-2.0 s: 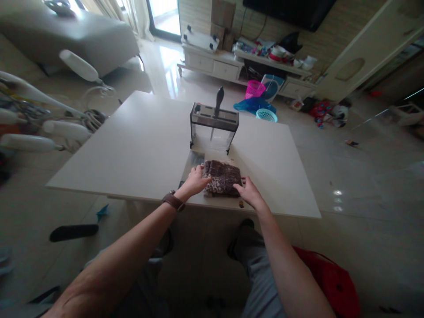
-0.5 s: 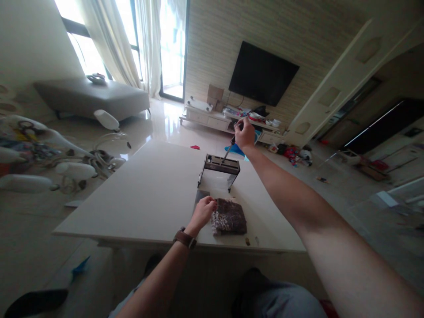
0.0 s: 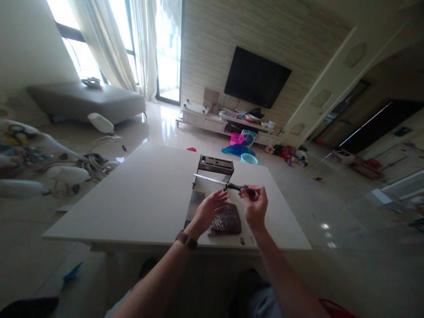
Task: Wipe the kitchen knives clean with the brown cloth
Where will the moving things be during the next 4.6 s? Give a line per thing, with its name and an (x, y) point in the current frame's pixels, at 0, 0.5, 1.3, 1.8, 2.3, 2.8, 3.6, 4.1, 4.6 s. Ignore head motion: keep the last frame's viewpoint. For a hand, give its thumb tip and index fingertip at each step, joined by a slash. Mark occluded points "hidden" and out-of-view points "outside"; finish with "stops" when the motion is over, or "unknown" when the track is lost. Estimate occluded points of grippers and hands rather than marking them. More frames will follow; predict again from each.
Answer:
brown patterned cloth: (227, 220) (227, 220) (227, 220) (227, 220) (222, 215) (224, 214) (226, 211) (224, 207) (219, 198)
black-handled sharpening steel: (224, 184) (218, 191) (227, 197) (227, 198) (235, 201) (232, 215) (228, 218) (227, 214) (224, 205)
left hand: (216, 193)/(223, 192) (232, 205)/(229, 199) (231, 197)/(226, 195) (229, 201)/(227, 197) (215, 229)/(210, 229) (221, 225)/(216, 229) (221, 206)/(223, 207) (221, 199)/(223, 200) (216, 202)/(217, 196)
right hand: (242, 187)/(249, 189) (229, 214)/(228, 208) (241, 215)/(239, 213) (242, 215)/(242, 213) (249, 217)/(249, 217) (247, 229)/(246, 227) (238, 235)/(237, 236) (236, 232)/(235, 232) (235, 225)/(233, 224)

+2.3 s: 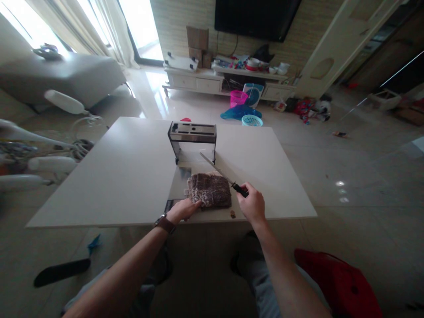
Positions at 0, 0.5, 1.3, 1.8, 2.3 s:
brown patterned cloth: (210, 191) (212, 189) (213, 187) (208, 183) (201, 174)
black-handled sharpening steel: (223, 175) (223, 189) (218, 192) (216, 189) (210, 180)
left hand: (202, 205)/(197, 206) (209, 201)/(203, 206) (206, 181)/(209, 182) (203, 174)/(207, 175) (196, 179)/(199, 171)
right hand: (238, 191)/(237, 192) (238, 203)/(237, 201) (228, 210)/(227, 210) (224, 208)/(224, 207) (220, 202)/(218, 201)

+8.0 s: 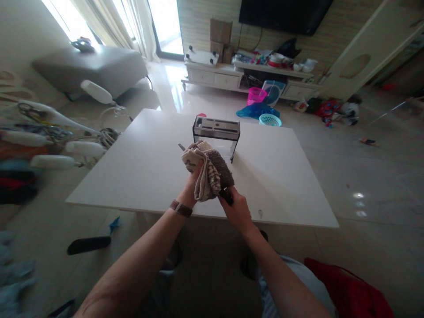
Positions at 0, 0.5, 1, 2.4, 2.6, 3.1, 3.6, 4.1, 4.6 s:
brown patterned cloth: (209, 170) (194, 163) hidden (216, 177) (215, 178) (211, 173) (203, 168) (186, 162) (200, 165)
left hand: (206, 158)/(213, 158) (186, 153)/(197, 151) unknown
right hand: (219, 196)/(220, 196) (220, 193)/(221, 195) (229, 189)/(229, 189) (228, 192)/(227, 189) (230, 191)/(231, 189) (228, 190)/(229, 189) (225, 194)/(225, 191) (228, 195)/(227, 193) (221, 196)/(222, 198)

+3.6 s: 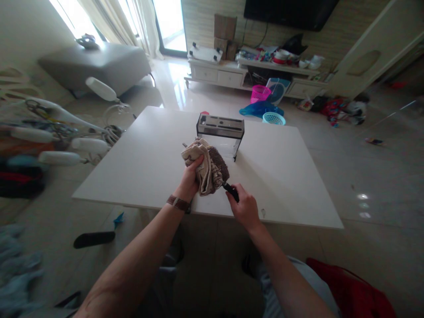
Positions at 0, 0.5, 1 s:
brown patterned cloth: (206, 165) (189, 159) (203, 162)
left hand: (204, 155)/(205, 154) (170, 145)/(184, 139) (191, 146)/(204, 145)

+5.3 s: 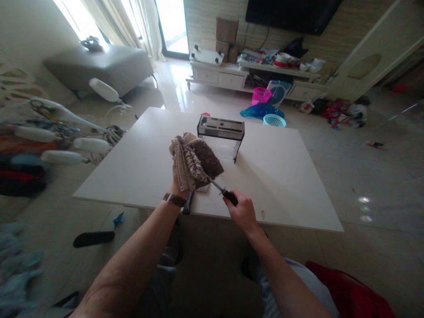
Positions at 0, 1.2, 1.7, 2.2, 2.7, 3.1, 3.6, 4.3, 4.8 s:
brown patterned cloth: (195, 162) (212, 170) (193, 160) (185, 159) (214, 171) (220, 174) (207, 168) (190, 159) (187, 158)
black-handled sharpening steel: (212, 181) (214, 176) (213, 182) (211, 176) (219, 175) (221, 178) (216, 180) (211, 183) (213, 182)
left hand: (178, 149)/(193, 141) (205, 157)/(216, 157) (180, 146)/(194, 144) (159, 142)/(186, 134) (202, 152)/(217, 156) (219, 163)/(218, 161) unknown

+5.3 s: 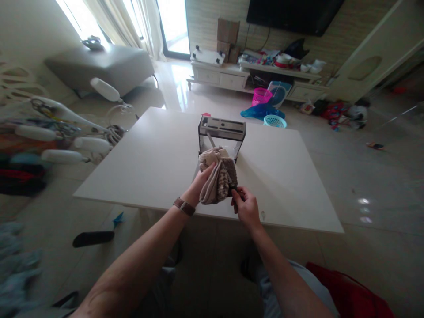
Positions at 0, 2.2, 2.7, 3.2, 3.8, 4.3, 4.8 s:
brown patterned cloth: (218, 175) hidden (203, 163) (224, 175) (217, 167) (199, 158) (182, 154)
black-handled sharpening steel: (225, 169) (216, 181) (225, 170) (224, 175) (218, 172) (218, 180) (218, 183)
right hand: (231, 189)/(232, 194) (230, 196)/(230, 198) (234, 190)/(231, 193) (233, 192)/(232, 194) (231, 193)/(230, 193) (231, 194)/(231, 195) (231, 195)/(231, 203)

